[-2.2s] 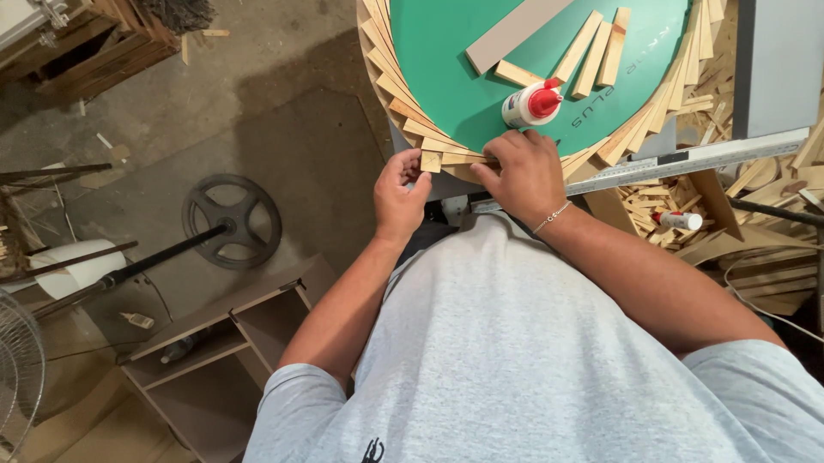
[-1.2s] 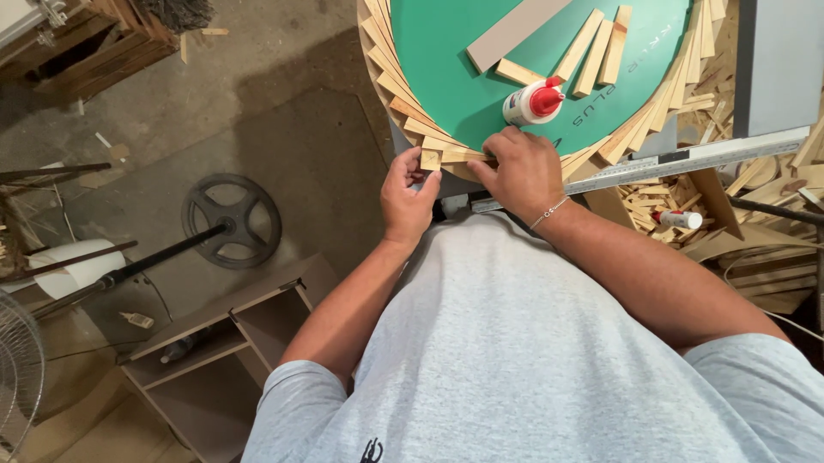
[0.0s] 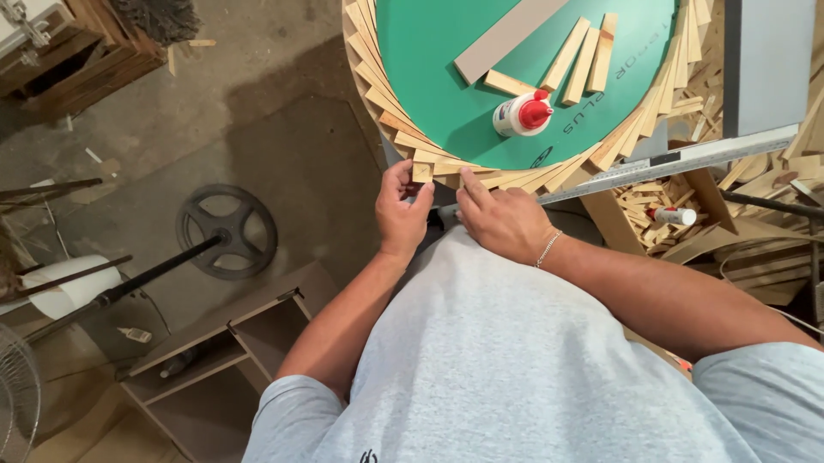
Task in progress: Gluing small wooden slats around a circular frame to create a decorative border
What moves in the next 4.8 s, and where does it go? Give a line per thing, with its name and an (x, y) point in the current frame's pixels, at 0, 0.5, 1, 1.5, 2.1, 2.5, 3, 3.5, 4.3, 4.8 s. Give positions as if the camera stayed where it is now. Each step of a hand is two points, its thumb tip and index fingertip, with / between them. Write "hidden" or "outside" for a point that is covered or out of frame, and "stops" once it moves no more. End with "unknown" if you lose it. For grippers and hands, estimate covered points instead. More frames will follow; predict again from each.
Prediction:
white glue bottle with red cap: (520, 117) (520, 117) (520, 117) (520, 117) (520, 117) (528, 114) (600, 144) (604, 234) (573, 232) (713, 139)
small square wooden spacer block: (422, 172) (422, 171) (406, 166) (414, 144) stops
thin pine slat: (505, 180) (505, 180) (505, 180) (505, 180) (502, 184) (500, 188) (442, 160) (470, 175) (477, 177) (472, 185)
left hand: (429, 185)/(408, 161) (418, 179)/(408, 162) (403, 175)/(391, 164) (411, 152)/(402, 152) (481, 201)/(471, 189) (474, 202)/(469, 196) (433, 194)/(432, 195) (446, 201)/(448, 218) (449, 200)/(470, 203) (448, 211)/(460, 215)
right hand: (461, 210)/(462, 190) (460, 214)/(479, 210) (459, 218)/(480, 212) (548, 174)/(560, 194) (514, 153)/(544, 95) (510, 136)/(539, 95) (601, 195)/(626, 130) (629, 267)/(654, 188) (545, 267)/(606, 216) (766, 142)/(760, 86)

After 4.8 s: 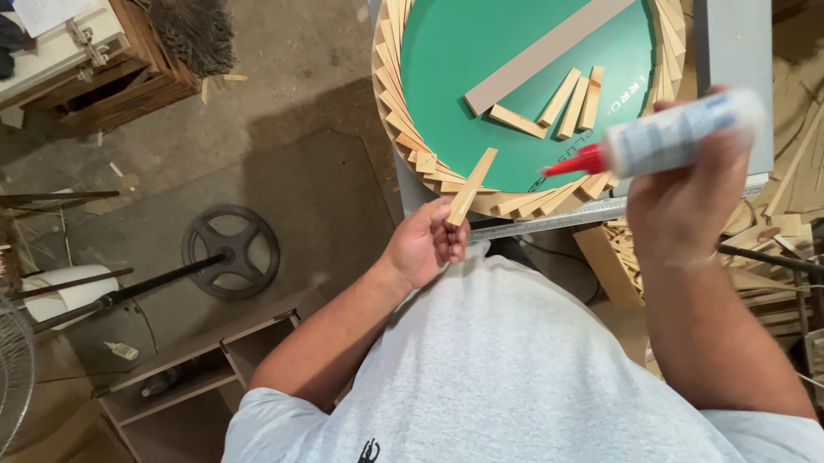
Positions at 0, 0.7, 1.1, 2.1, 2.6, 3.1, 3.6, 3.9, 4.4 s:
white glue bottle with red cap: (669, 139) (547, 142) (513, 143) stops
small square wooden spacer block: (425, 162) (425, 162) (425, 162) (425, 162) (422, 160) (432, 201) (439, 201) stops
thin pine slat: (471, 186) (477, 203) (465, 201) (488, 194) stops
left hand: (449, 211)/(459, 216) (450, 219)/(445, 216) (457, 212)/(453, 201) (427, 185)/(419, 180) (415, 179)/(416, 148) (424, 216)/(428, 189) (434, 216)/(427, 190) stops
right hand: (707, 135)/(704, 99) (507, 152)/(516, 142) (480, 218)/(485, 217) (495, 222)/(493, 211) (487, 220)/(484, 202) (484, 225)/(483, 209) (464, 238)/(462, 225) (480, 217)/(481, 201) (481, 220)/(483, 202)

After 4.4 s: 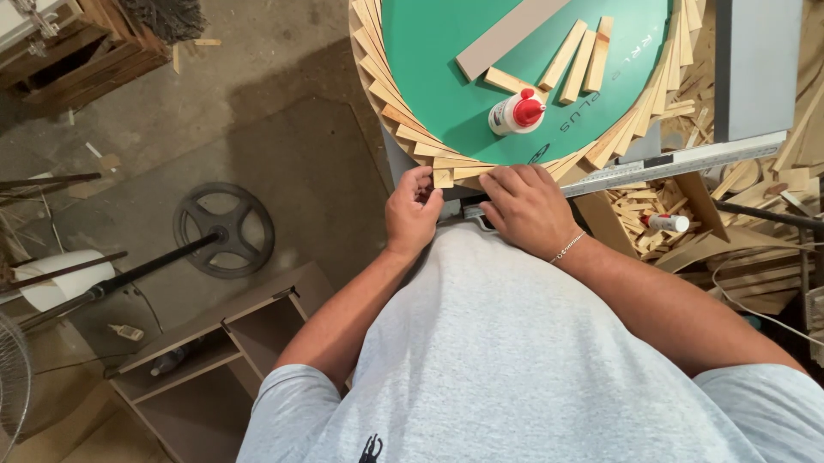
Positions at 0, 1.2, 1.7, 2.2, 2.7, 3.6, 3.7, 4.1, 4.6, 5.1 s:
right hand: (482, 201)/(483, 182) (478, 205)/(482, 180) (476, 200)/(477, 175) (473, 202)/(473, 178) (472, 201)/(469, 179) (480, 188)/(481, 171) (492, 174)/(501, 163) (492, 163)/(514, 158) (494, 164)/(515, 160) (480, 178)/(479, 171)

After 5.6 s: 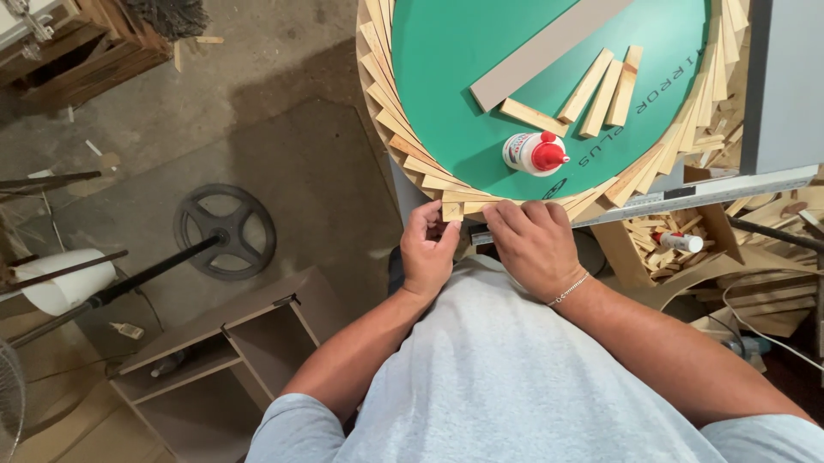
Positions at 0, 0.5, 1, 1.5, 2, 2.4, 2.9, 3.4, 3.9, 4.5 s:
white glue bottle with red cap: (532, 153) (532, 153) (532, 153) (532, 153) (535, 151) (694, 146) outside (664, 308) (661, 310) (655, 312)
small square wooden spacer block: (452, 211) (450, 210) (431, 187) (440, 180) stops
thin pine slat: (546, 206) (546, 206) (546, 206) (546, 206) (534, 210) (546, 207) (492, 170) (539, 202) (540, 207) (539, 212)
left hand: (455, 222)/(439, 202) (442, 217)/(436, 203) (423, 197)/(417, 187) (486, 221)/(479, 221) (519, 231)/(517, 230) (521, 233)/(515, 235) (482, 216)/(485, 194) (512, 248)/(529, 227) (512, 251)/(530, 233) (513, 254)/(528, 237)
right hand: (493, 220)/(490, 213) (494, 226)/(493, 221) (581, 211)/(576, 202) (563, 202)/(583, 169) (518, 178)/(540, 130) (727, 155)/(690, 137) outside (618, 347)/(697, 278) (609, 347)/(684, 287) (609, 341)/(682, 284)

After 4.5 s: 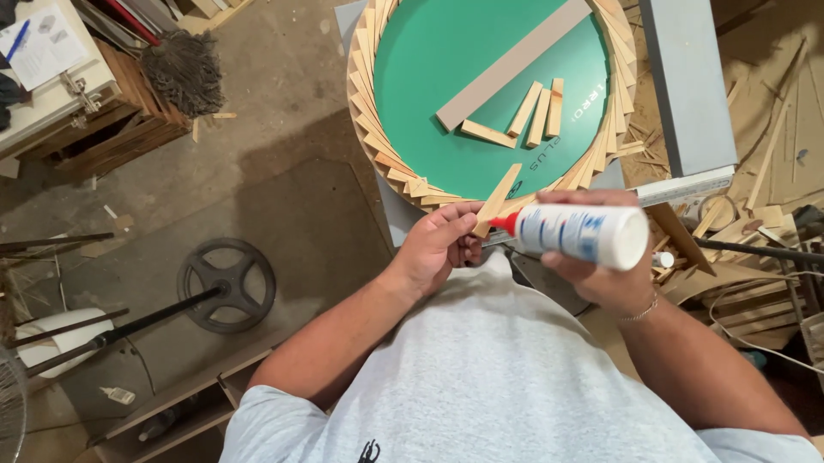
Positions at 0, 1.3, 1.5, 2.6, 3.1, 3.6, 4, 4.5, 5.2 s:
white glue bottle with red cap: (575, 231) (501, 138) (504, 132) (495, 139) stops
small square wooden spacer block: (416, 186) (416, 186) (416, 186) (416, 186) (416, 186) (416, 186) (416, 186) (417, 184) (451, 235)
thin pine slat: (497, 199) (453, 214) (461, 229) (487, 209) stops
left hand: (472, 218)/(485, 209) (444, 237)/(440, 224) (444, 247)/(440, 235) (462, 225)/(459, 218) (473, 213)/(472, 214) (475, 209)/(472, 208) (419, 205)/(407, 170) (409, 200)/(408, 179) (443, 242)/(443, 224)
right hand: (540, 252)/(581, 194) (505, 140)/(505, 135) (486, 152)/(494, 138) (495, 204)/(513, 203) (510, 205)/(517, 199) (501, 202)/(513, 196) (502, 202)/(514, 194) (500, 201)/(510, 196) (464, 247)/(461, 255)

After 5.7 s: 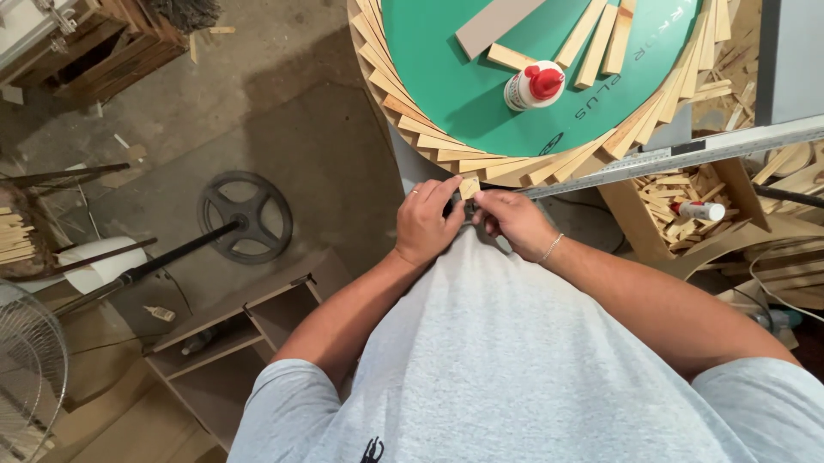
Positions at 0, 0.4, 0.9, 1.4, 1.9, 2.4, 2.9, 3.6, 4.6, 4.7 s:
small square wooden spacer block: (470, 188) (470, 182) (471, 182) (471, 182) (472, 182) (471, 181) (471, 182) (470, 179) (425, 195) (425, 191)
thin pine slat: (518, 166) (518, 166) (518, 166) (515, 167) (511, 169) (514, 167) (513, 167) (509, 167) (465, 170) (465, 169)
left hand: (459, 201)/(459, 179) (463, 195)/(454, 173) (468, 193)/(457, 175) (467, 194)/(456, 176) (468, 194)/(457, 177) (469, 194)/(457, 176) (468, 194)/(457, 177) (470, 185)/(468, 192) (423, 203)/(423, 206) (422, 201)/(422, 204)
right hand: (476, 193)/(471, 205) (479, 187)/(475, 205) (519, 169)/(537, 167) (530, 164)/(551, 160) (512, 178)/(528, 170) (495, 206)/(493, 182) (494, 202)/(492, 182) (490, 187)/(495, 183) (475, 178)/(477, 179) (475, 178)/(478, 178)

